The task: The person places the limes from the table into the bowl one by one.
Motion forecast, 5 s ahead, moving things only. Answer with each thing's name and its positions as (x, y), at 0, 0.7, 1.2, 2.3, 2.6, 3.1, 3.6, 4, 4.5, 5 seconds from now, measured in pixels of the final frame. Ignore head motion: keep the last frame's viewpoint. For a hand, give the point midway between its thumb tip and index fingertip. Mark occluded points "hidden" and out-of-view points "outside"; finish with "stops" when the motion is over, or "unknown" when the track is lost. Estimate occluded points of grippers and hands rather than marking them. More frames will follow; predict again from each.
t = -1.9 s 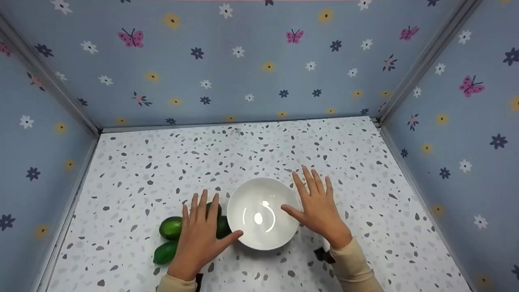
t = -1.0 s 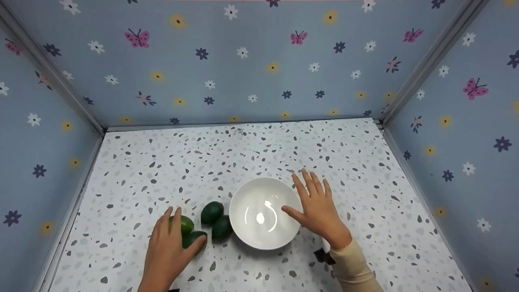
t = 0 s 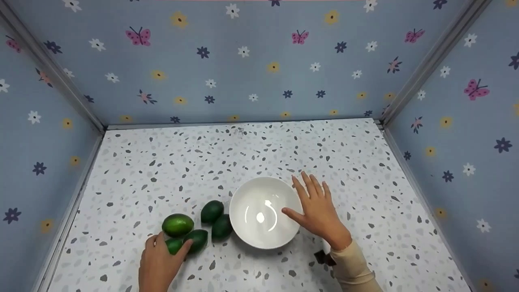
small bright green lime: (173, 246) (170, 249) (168, 249) (165, 242) (176, 225) (220, 206) (250, 208) (252, 217) (276, 215) (276, 215)
left hand: (171, 233) (162, 247) (160, 248) (156, 242) (166, 225) (208, 204) (237, 206) (240, 212) (226, 207) (193, 210)

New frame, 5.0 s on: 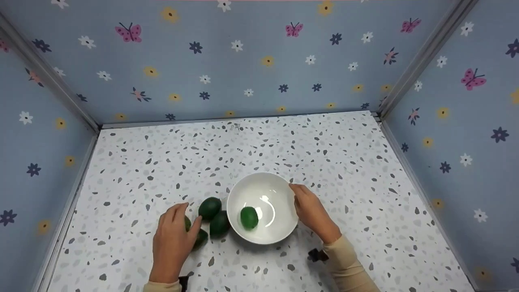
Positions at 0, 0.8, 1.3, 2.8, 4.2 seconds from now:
large yellowish-green lime: (182, 223) (175, 223) (174, 223) (206, 207) (250, 211)
left hand: (189, 207) (169, 215) (168, 216) (203, 202) (227, 205)

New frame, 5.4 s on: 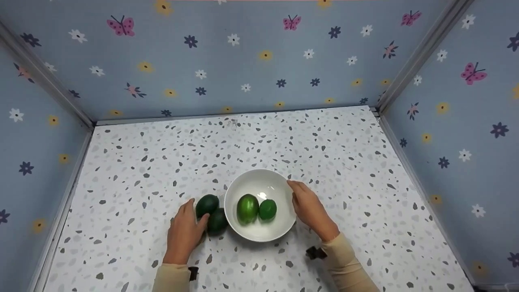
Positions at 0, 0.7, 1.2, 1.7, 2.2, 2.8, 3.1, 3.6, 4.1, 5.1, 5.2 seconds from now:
dark green lime: (207, 206) (207, 205) (206, 204) (204, 202) (205, 197) (231, 202) (243, 211) (252, 219) stops
left hand: (195, 202) (197, 204) (198, 203) (195, 202) (197, 198) (221, 203) (234, 211) (243, 218) (247, 217) (241, 208) (236, 206)

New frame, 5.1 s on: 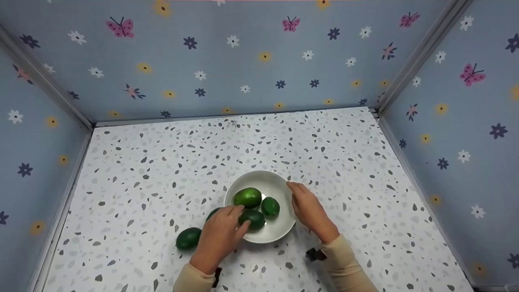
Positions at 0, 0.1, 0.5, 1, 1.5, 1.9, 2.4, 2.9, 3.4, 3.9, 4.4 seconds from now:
dark green lime: (190, 238) (190, 238) (190, 238) (190, 238) (190, 238) (190, 240) (190, 240) (191, 234) (205, 211) (232, 192) (260, 181)
left hand: (241, 210) (236, 208) (209, 206) (193, 219) (188, 229) (188, 232) (184, 233) (186, 230) (202, 209) (227, 188) (255, 177)

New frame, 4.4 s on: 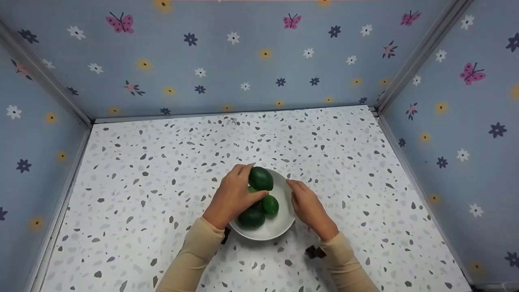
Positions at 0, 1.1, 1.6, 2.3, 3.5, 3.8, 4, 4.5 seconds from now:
dark green lime: (260, 178) (268, 187) (271, 197) stops
dark green lime: (215, 218) (215, 218) (215, 218) (215, 218) (215, 217) (215, 216) (214, 216) (207, 211)
left hand: (255, 174) (261, 188) (252, 180) (212, 193) (212, 219) (213, 220) (212, 220) (204, 210)

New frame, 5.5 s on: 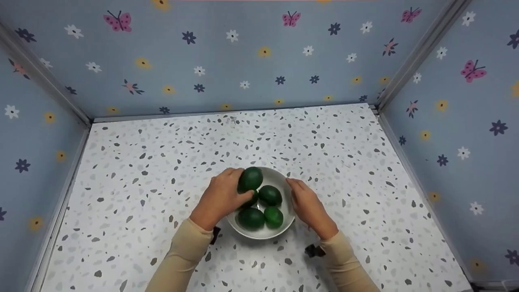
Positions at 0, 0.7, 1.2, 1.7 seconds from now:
dark green lime: (250, 179) (262, 182) (257, 186) (257, 186)
left hand: (243, 179) (254, 181) (251, 178) (240, 178)

